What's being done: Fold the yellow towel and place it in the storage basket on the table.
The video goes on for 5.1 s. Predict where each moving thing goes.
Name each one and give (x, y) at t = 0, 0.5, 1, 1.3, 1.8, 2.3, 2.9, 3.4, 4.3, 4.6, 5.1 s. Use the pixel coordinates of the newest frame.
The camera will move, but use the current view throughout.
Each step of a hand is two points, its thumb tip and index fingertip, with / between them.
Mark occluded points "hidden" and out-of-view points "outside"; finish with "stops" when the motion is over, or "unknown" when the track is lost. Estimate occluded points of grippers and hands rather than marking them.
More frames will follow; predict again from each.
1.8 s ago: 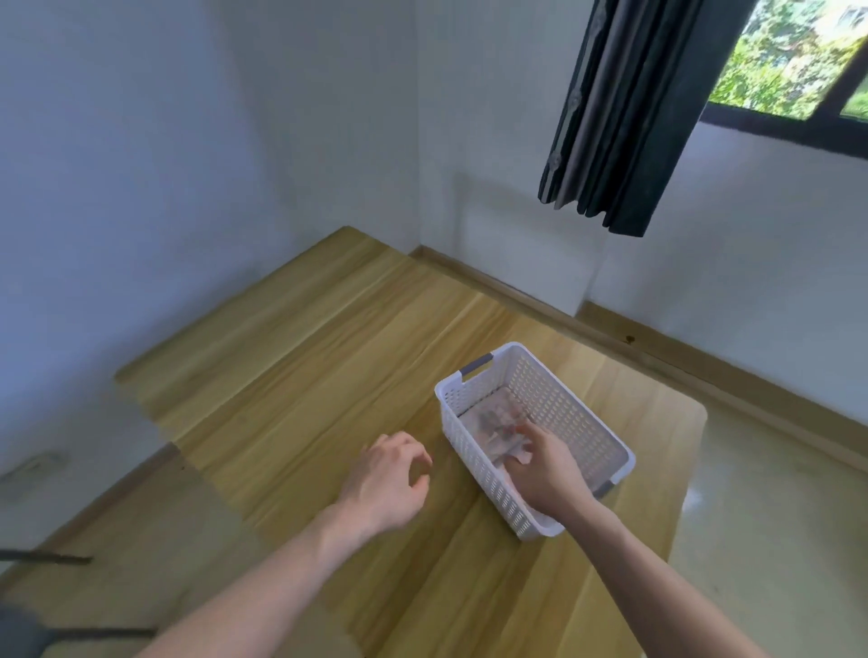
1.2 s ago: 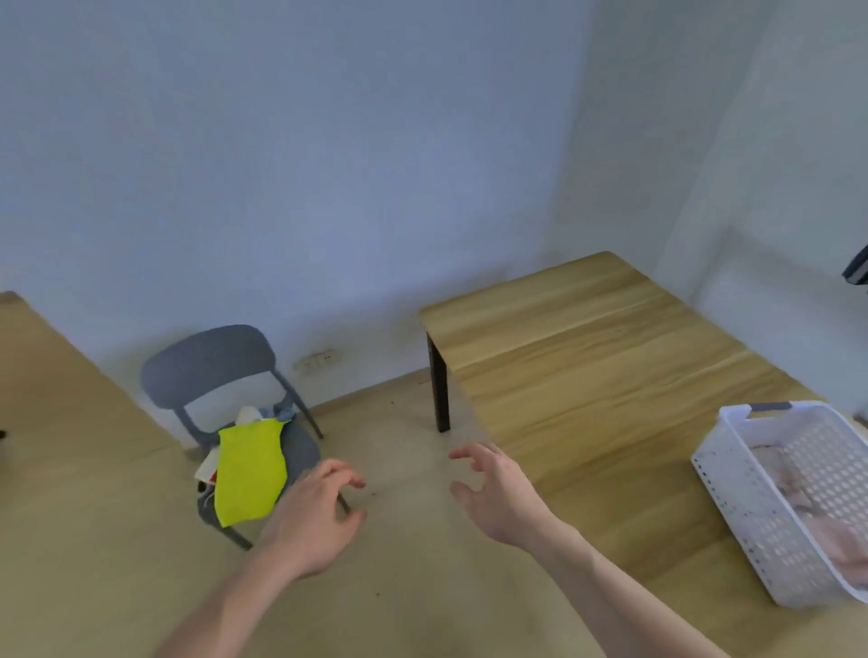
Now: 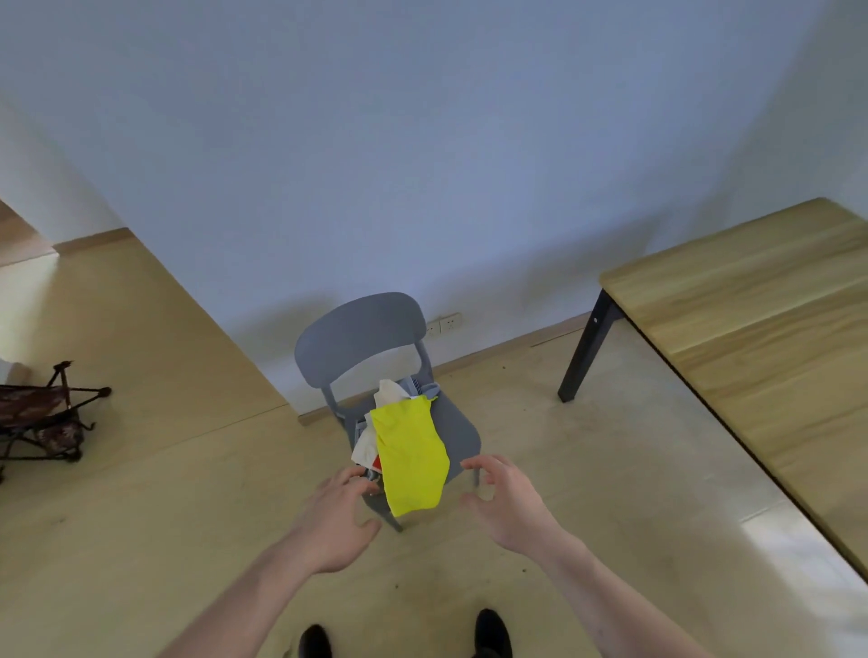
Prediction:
yellow towel: (410, 454) (410, 454) (410, 454) (408, 462) (407, 461) (383, 517) (380, 624) (388, 644) (406, 617) (409, 618) (422, 647)
left hand: (379, 516)/(379, 484) (332, 463)/(347, 445) (393, 426)/(396, 404) (403, 409)/(405, 397) (392, 400)/(402, 391) (362, 443)/(369, 443) (356, 563)/(377, 558) (363, 598)/(387, 576) (391, 565)/(390, 565) (399, 572)/(395, 572) (381, 635)/(382, 619)
right hand: (468, 493)/(463, 465) (401, 507)/(419, 481) (423, 484)/(440, 469) (431, 472)/(442, 463) (437, 462)/(436, 464) (445, 528)/(442, 529) (422, 620)/(421, 622) (431, 630)/(432, 630) (466, 634)/(471, 632) (472, 656)/outside outside

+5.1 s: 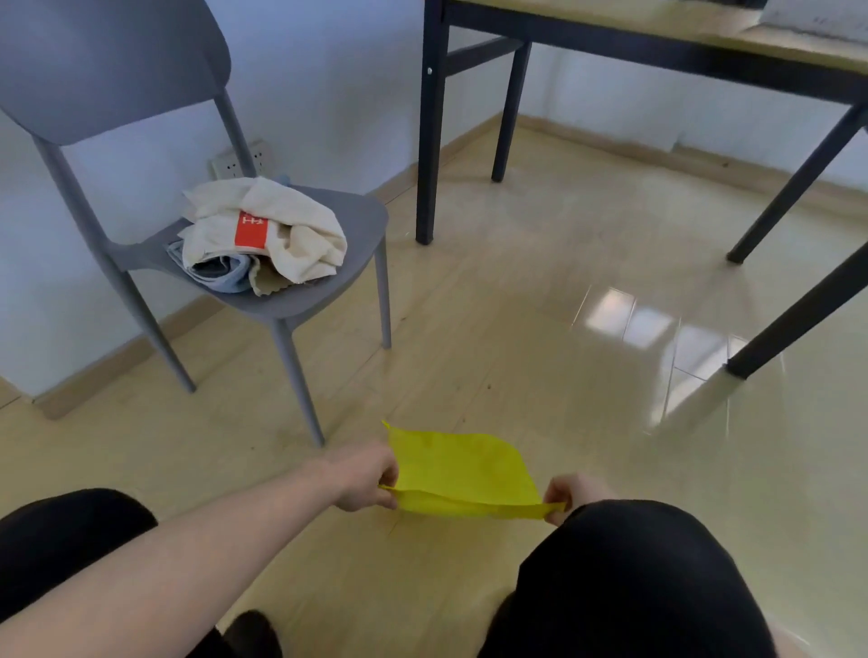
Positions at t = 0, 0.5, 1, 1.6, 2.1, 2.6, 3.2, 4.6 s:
yellow towel: (461, 475) (455, 509) (450, 497) (452, 501) (465, 501) (427, 502) (435, 509) (456, 511)
left hand: (397, 503)/(383, 489) (388, 508)/(384, 509) (389, 460)/(387, 465) (388, 516)/(395, 490) (408, 525)/(416, 503) (376, 499)/(389, 486) (415, 486)/(393, 459) (434, 514)/(431, 518)
right hand: (552, 516)/(551, 508) (528, 525)/(521, 522) (511, 462)/(508, 461) (502, 486)/(525, 486) (509, 466)/(516, 463) (421, 492)/(420, 473) (451, 477)/(466, 467) (485, 524)/(479, 517)

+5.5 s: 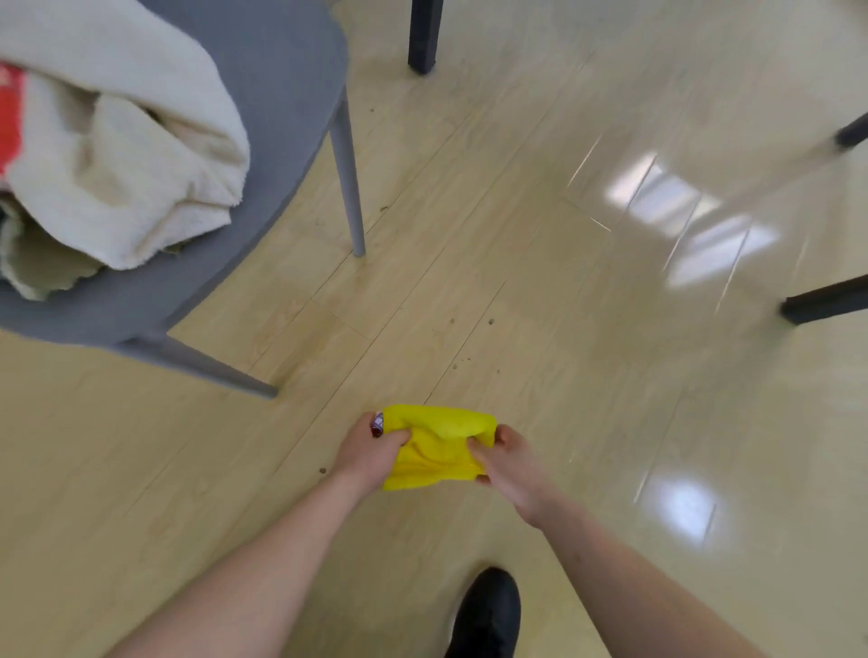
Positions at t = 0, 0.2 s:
yellow towel: (437, 445) (485, 437)
left hand: (406, 430)/(400, 427) (436, 413)/(420, 389)
right hand: (469, 440)/(473, 439) (531, 441)/(541, 418)

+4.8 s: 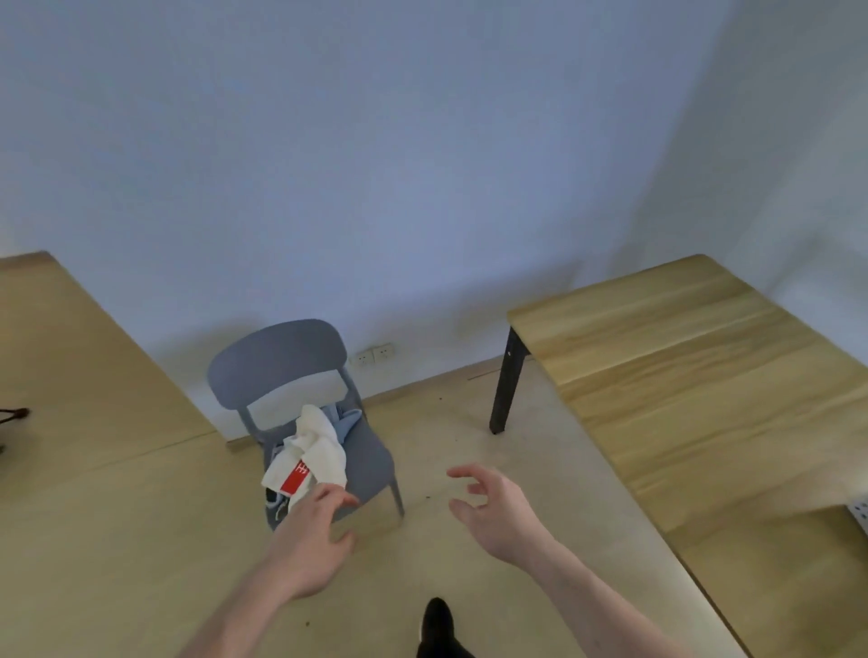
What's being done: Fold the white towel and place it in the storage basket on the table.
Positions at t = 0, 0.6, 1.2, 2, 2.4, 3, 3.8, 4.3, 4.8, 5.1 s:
white towel with red stripe: (308, 454) (308, 454) (298, 447) (201, 440) (85, 501) (209, 605) (156, 610) (91, 656) outside outside
left hand: (358, 525)/(361, 495) (190, 500)/(201, 478) (285, 458)/(295, 461) (232, 396)/(235, 398) (129, 434)/(139, 447) (171, 524)/(151, 518) (170, 551)/(166, 563) (114, 617)/(104, 626) (173, 629)/(176, 619) (210, 647)/(198, 636)
right hand: (451, 495)/(447, 467) (289, 466)/(299, 442) (320, 474)/(337, 453) (252, 514)/(273, 491) (215, 515)/(251, 469) (244, 625)/(219, 615) outside outside outside outside

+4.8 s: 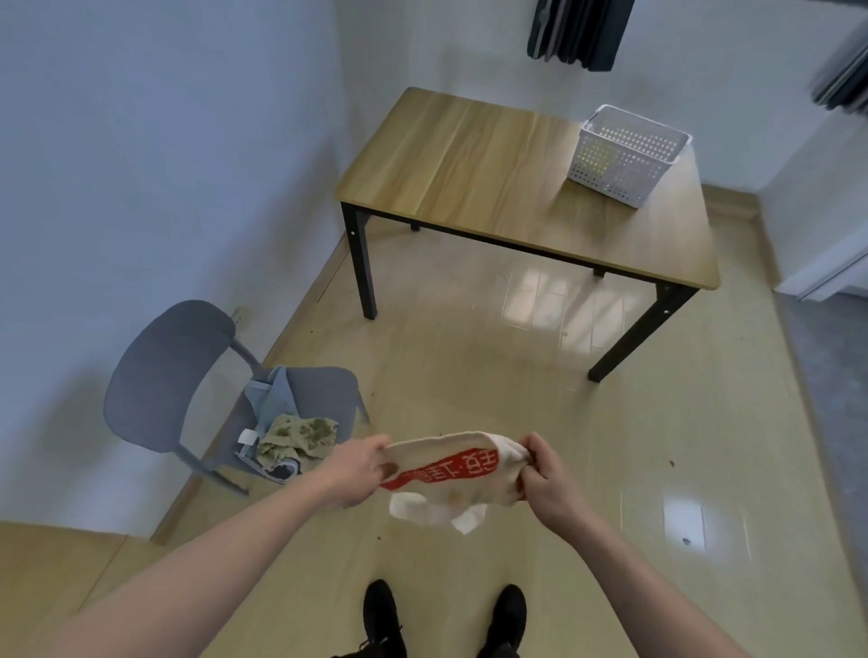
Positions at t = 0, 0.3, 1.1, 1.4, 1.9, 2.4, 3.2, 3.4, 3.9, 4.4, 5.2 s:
white towel with red stripe: (450, 478) (468, 476) (495, 367) (484, 397) (467, 470) (459, 482) (458, 471) (458, 472) (459, 474) (460, 472) (462, 488)
left hand: (399, 466)/(391, 466) (434, 436)/(419, 446) (450, 332)/(446, 332) (447, 404)/(447, 402) (436, 502)/(419, 501) (437, 470)/(434, 475) (429, 426)/(426, 432) (430, 424)/(427, 428) (430, 429)/(427, 419) (431, 431)/(436, 430) (425, 505)/(430, 500)
right hand: (525, 469)/(515, 468) (521, 479)/(516, 473) (577, 355)/(569, 346) (553, 425)/(540, 419) (513, 510)/(516, 518) (502, 482)/(500, 488) (494, 437)/(490, 437) (495, 438)/(492, 437) (487, 439)/(492, 428) (498, 441)/(495, 439) (497, 513)/(492, 510)

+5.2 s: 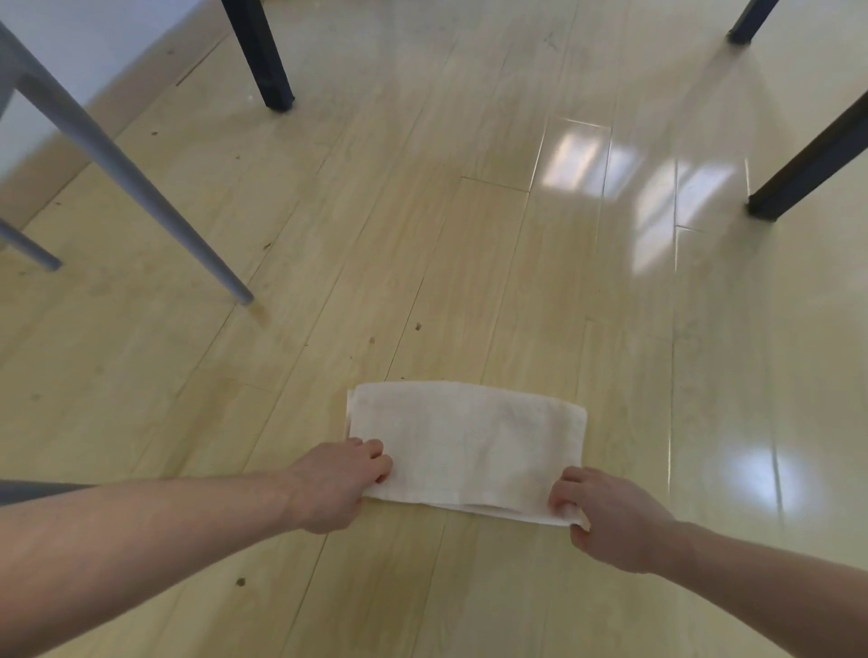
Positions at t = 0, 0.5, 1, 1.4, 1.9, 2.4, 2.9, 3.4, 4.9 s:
white towel with red stripe: (468, 448) (468, 452) (459, 437) (453, 448) (464, 458) (448, 492) (446, 442) (447, 462) (627, 412)
left hand: (365, 493)/(381, 478) (418, 512)/(444, 451) (390, 480)/(397, 432) (372, 470)/(394, 447) (432, 428)/(419, 402) (420, 438)/(430, 413) (379, 431)/(412, 421) (407, 488)/(414, 460) (473, 318)/(422, 334)
right hand: (570, 517)/(551, 506) (551, 448)/(572, 447) (505, 398)/(510, 390) (438, 447)/(422, 426) (498, 451)/(505, 435) (483, 468)/(475, 436) (502, 439)/(467, 418) (492, 501)/(476, 463) (852, 370)/(746, 366)

